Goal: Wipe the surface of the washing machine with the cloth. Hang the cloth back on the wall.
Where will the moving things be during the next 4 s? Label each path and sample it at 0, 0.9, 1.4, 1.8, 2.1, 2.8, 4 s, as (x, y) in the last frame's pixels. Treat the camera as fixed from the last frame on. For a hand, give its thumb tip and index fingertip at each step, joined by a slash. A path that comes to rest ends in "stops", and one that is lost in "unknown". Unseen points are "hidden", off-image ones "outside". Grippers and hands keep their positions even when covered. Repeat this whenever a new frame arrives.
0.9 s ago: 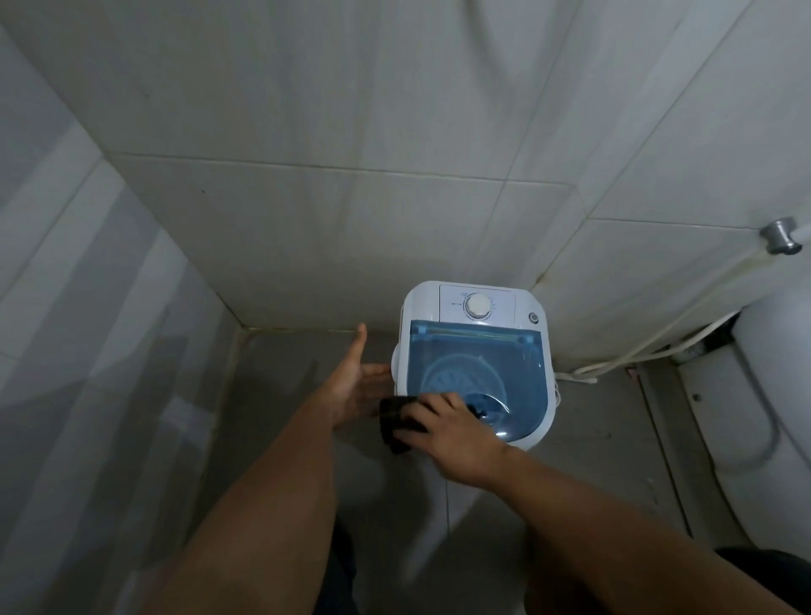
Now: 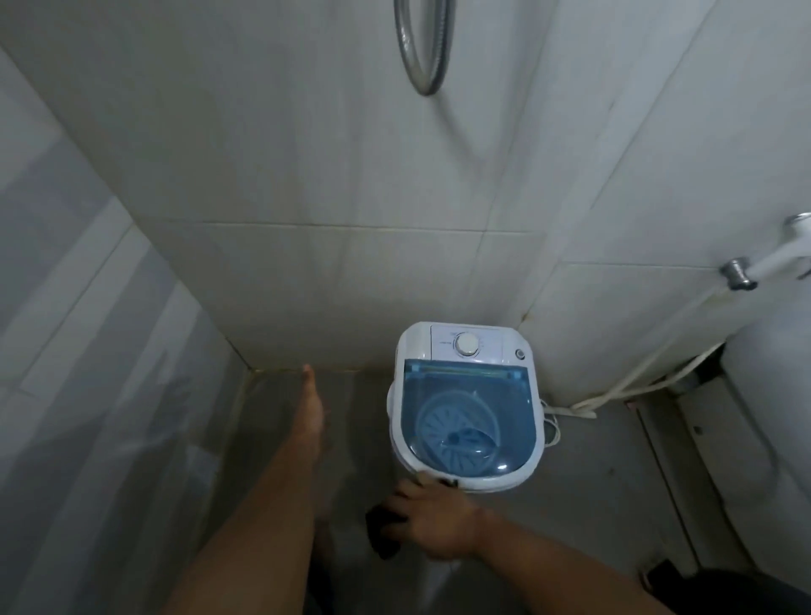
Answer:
dark plaid cloth: (385, 529) (504, 465) (481, 441) (555, 408) (528, 377) (115, 66) outside
left hand: (308, 364)/(323, 388) (470, 417)/(472, 416) (443, 397)/(457, 342) (482, 411)/(459, 383) (442, 265)/(421, 285) outside outside
right hand: (410, 538)/(391, 537) (549, 413)/(517, 409) (534, 398)/(552, 378) (612, 257)/(621, 222) (614, 300)/(581, 209) outside outside

